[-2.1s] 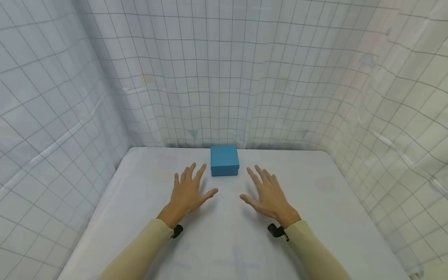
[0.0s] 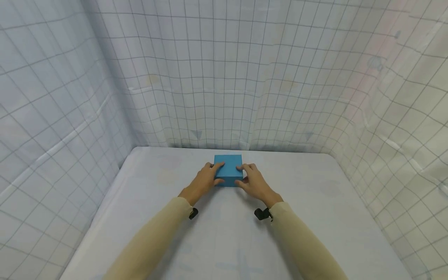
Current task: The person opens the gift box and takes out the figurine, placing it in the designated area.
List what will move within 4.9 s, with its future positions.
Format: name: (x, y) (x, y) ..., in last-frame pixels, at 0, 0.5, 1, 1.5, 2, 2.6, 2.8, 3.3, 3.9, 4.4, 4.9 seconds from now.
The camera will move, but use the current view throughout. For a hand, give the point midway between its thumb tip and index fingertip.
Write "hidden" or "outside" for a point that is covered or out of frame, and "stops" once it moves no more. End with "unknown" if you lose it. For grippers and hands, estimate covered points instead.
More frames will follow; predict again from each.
blue gift box base: (229, 177) (229, 187) (230, 196) (234, 206) (238, 211) stops
blue gift box lid: (229, 167) (229, 177) (230, 186) (234, 196) (238, 201) (238, 201) (237, 201) (237, 201) (237, 200) (238, 198) (236, 193)
left hand: (217, 171) (218, 182) (219, 193) (222, 204) (225, 210) (222, 203) (221, 202) (220, 203) (220, 202) (220, 199) (218, 194)
right hand: (229, 175) (229, 187) (232, 195) (233, 202) (237, 208) (239, 204) (239, 204) (238, 204) (238, 203) (239, 201) (238, 196)

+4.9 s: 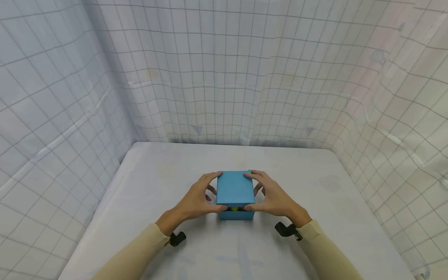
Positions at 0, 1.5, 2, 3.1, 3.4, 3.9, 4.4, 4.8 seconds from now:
blue gift box lid: (235, 187) (206, 171) (195, 170) (187, 170) (185, 173) (185, 179) stops
left hand: (218, 189) (185, 169) (176, 166) (170, 172) (169, 178) (169, 182) (177, 180) (192, 183)
right hand: (237, 191) (213, 169) (203, 166) (191, 174) (188, 179) (187, 183) (190, 182) (197, 180)

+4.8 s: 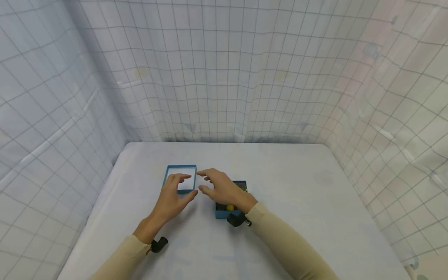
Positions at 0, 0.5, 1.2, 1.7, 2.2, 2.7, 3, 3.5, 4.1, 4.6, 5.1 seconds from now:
small yellow-green figurine: (239, 193) (239, 193) (239, 193) (239, 193) (239, 193) (239, 194) (239, 194) (239, 192) (239, 188) (241, 184) (244, 180)
left hand: (187, 184) (198, 188) (214, 194) (220, 196) stops
right hand: (191, 180) (202, 180) (220, 184) (226, 190) (228, 195) (228, 198) (228, 198) (229, 195) (228, 190) (231, 186) (235, 181)

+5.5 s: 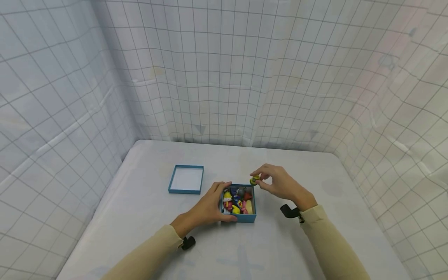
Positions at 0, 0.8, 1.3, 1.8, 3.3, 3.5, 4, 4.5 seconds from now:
right hand: (247, 179) (254, 177) (255, 177) (254, 177) (253, 178) (252, 178) (244, 185) (236, 195)

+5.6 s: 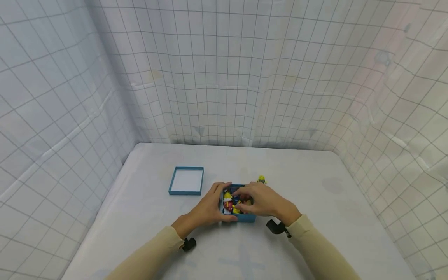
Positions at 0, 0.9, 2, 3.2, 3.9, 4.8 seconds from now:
dark blue and yellow figurine with staff: (237, 203) (237, 202) (239, 202) (241, 195) (246, 191) (253, 185)
right hand: (228, 202) (226, 203) (228, 202) (230, 195) (234, 190) (241, 185)

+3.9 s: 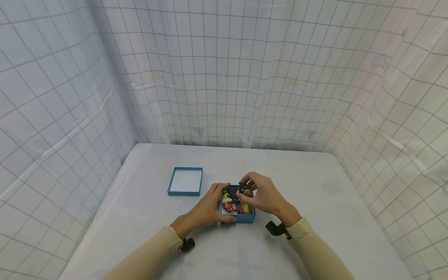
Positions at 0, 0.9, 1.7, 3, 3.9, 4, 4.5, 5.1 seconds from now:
dark blue and yellow figurine with staff: (244, 191) (251, 185) (260, 180) (272, 174) (277, 176) stops
right hand: (232, 190) (238, 185) (249, 180) (263, 173) (269, 175) (269, 175) (270, 177) (269, 178)

